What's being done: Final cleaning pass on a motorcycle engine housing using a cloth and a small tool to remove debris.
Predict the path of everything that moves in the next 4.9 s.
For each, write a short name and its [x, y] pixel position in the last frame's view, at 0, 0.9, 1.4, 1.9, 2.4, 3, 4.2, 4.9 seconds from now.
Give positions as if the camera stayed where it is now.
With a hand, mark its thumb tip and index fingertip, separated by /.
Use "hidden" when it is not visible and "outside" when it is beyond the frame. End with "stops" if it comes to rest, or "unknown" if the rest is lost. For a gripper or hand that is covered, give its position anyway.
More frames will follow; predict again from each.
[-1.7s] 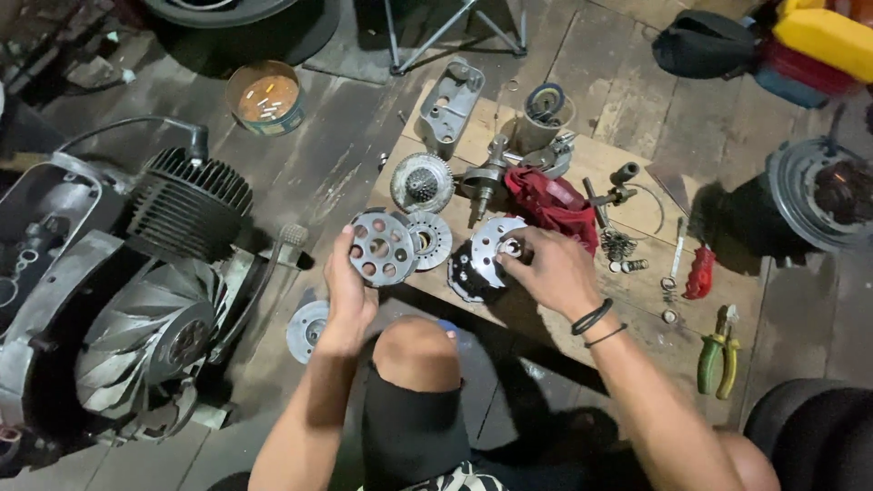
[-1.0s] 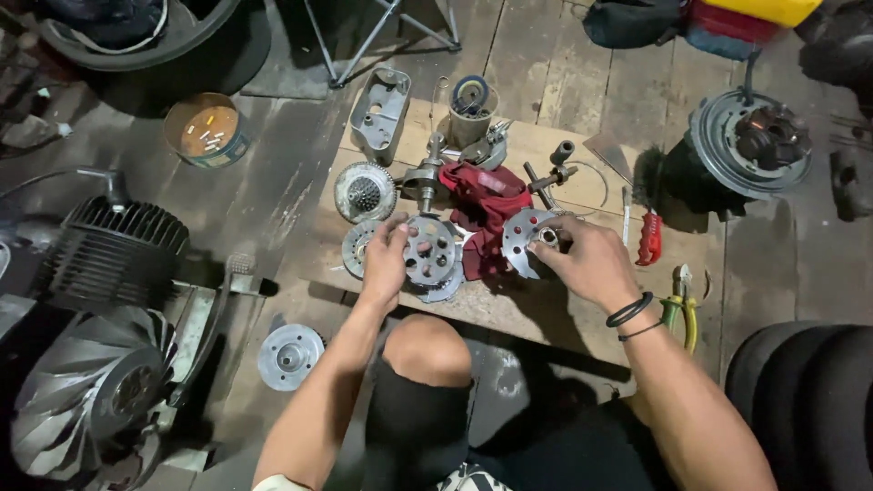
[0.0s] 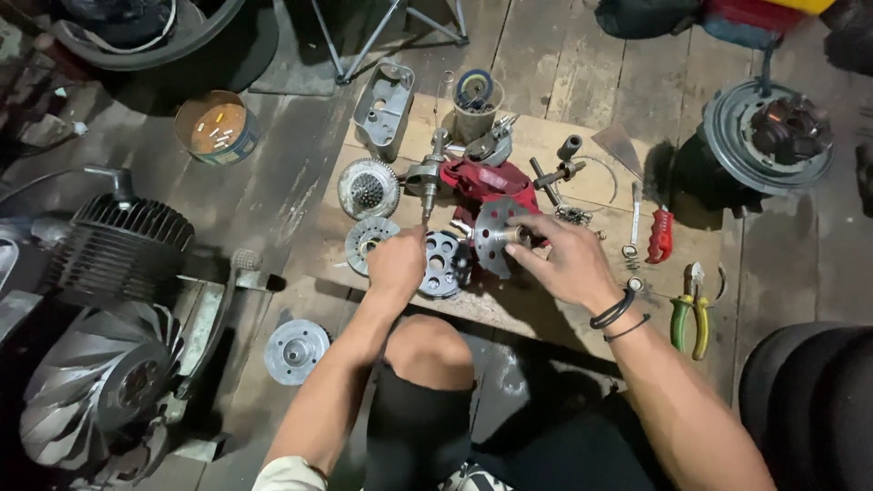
steel clutch disc with brass hub: [498, 237] [482, 257] [487, 277] [435, 240] [447, 249] [469, 221] [478, 213] [472, 226]
red cloth: [486, 185] [486, 185] [486, 185] [490, 194] [561, 170] [515, 270] [493, 243] [509, 275]
left hand: [419, 241]/[421, 238] [508, 324]/[487, 195] [519, 355]/[503, 224] [368, 207]/[423, 178] [376, 212]/[454, 176] [407, 200]/[454, 157] [438, 222]/[468, 166] [429, 219]/[458, 159]
right hand: [517, 255]/[514, 223] [495, 273]/[499, 242] [533, 238]/[510, 234] [514, 208]/[520, 200] [624, 145]/[627, 135] [424, 352]/[454, 280] [435, 305]/[468, 276] [440, 350]/[481, 298]

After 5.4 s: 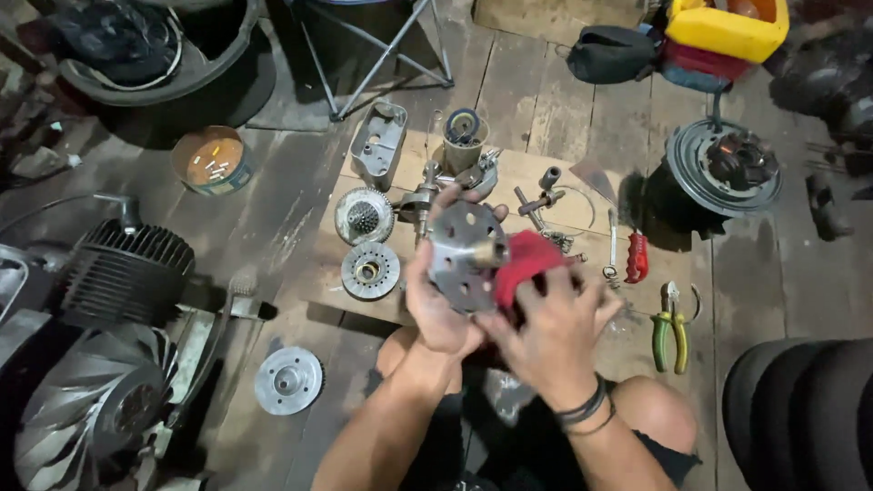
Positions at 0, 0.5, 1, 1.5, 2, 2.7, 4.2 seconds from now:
steel clutch disc with brass hub: [468, 255] [473, 271] [503, 271] [520, 281] [543, 294] [489, 275] [521, 268]
red cloth: [528, 265] [522, 269] [526, 267] [537, 281] [555, 286] [593, 272] [540, 284]
left hand: [420, 238]/[448, 187] [468, 238]/[476, 179] [502, 266]/[514, 199] [522, 303]/[522, 207] [560, 332]/[562, 237] [482, 268]/[471, 191] [534, 269]/[517, 198]
right hand: [472, 312]/[517, 299] [506, 325]/[513, 302] [510, 289]/[521, 274] [524, 296]/[533, 257] [554, 248]/[543, 255] [633, 254]/[637, 246] [524, 280]/[539, 284]

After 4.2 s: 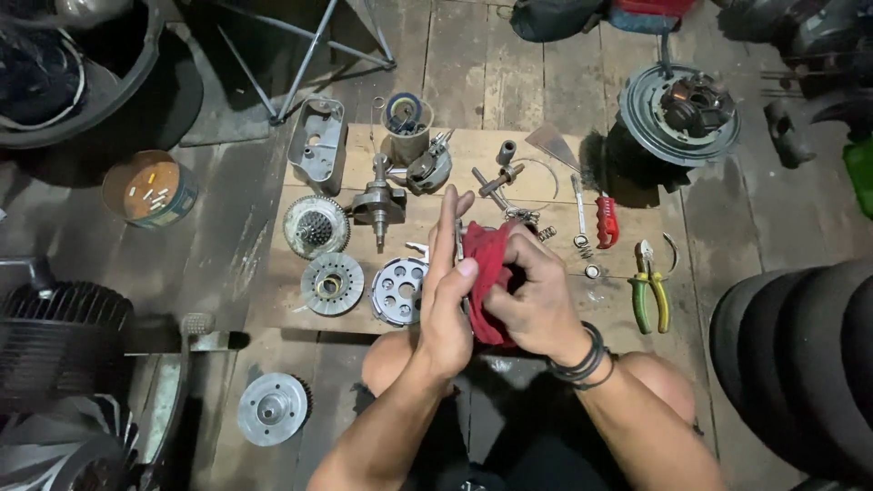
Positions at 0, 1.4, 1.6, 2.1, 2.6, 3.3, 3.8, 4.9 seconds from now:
steel clutch disc with brass hub: [462, 266] [504, 309] [508, 297] [509, 307] [486, 259] [496, 301] [503, 308] [514, 326]
red cloth: [488, 277] [530, 271] [541, 281] [533, 280] [574, 262] [516, 285] [528, 302] [529, 319]
left hand: [474, 266]/[448, 187] [547, 368]/[545, 305] [532, 393]/[485, 232] [541, 356]/[504, 222] [462, 256]/[483, 235] [494, 274]/[490, 295] [481, 258]/[477, 306] [508, 277]/[492, 313]
right hand: [471, 275]/[488, 276] [529, 287]/[506, 248] [544, 292]/[547, 277] [544, 276]/[521, 250] [585, 285]/[610, 228] [502, 285]/[516, 285] [523, 252]/[522, 276] [512, 298]/[516, 295]

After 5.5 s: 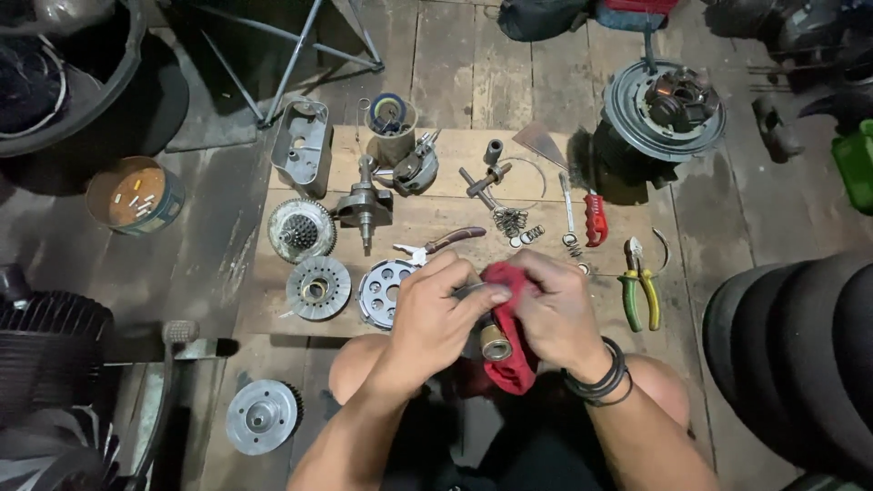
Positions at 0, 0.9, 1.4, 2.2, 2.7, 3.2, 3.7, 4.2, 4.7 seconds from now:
steel clutch disc with brass hub: [486, 322] [464, 286] [465, 281] [453, 270] [470, 278] [478, 285] [480, 284] [426, 251] [460, 270]
red cloth: [507, 319] [504, 291] [497, 292] [571, 257] [520, 276] [523, 284] [517, 278] [586, 252] [509, 259]
left hand: [510, 290]/[474, 304] [436, 243]/[434, 280] [445, 242]/[443, 279] [393, 220]/[409, 257] [431, 251]/[439, 283] [444, 248]/[447, 281] [451, 245]/[449, 277] [358, 216]/[380, 251] [409, 255]/[425, 286]
right hand: [500, 279]/[498, 291] [501, 292]/[492, 246] [490, 270]/[487, 247] [504, 287]/[520, 212] [501, 260]/[511, 248] [514, 261]/[513, 274] [506, 242]/[509, 276] [535, 249]/[540, 219] [487, 228]/[496, 232]

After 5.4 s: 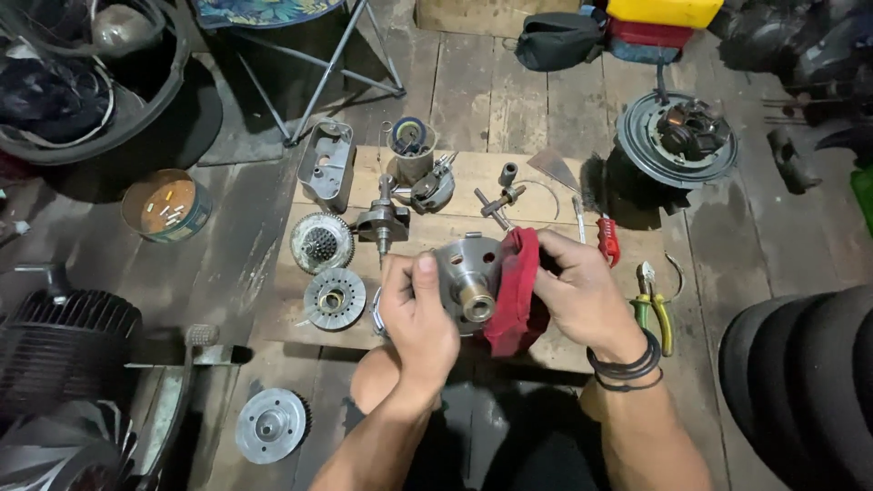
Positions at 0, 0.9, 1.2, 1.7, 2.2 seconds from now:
steel clutch disc with brass hub: [472, 284] [484, 282] [472, 282] [433, 259] [448, 265]
red cloth: [516, 291] [523, 274] [517, 289] [522, 266] [487, 295]
left hand: [426, 256]/[437, 290] [442, 257]/[450, 292] [425, 254]/[438, 287] [367, 239]/[382, 230] [392, 252]/[416, 284]
right hand: [509, 264]/[509, 273] [527, 229]/[523, 272] [510, 260]/[513, 272] [535, 280]/[532, 226] [482, 269]/[480, 273]

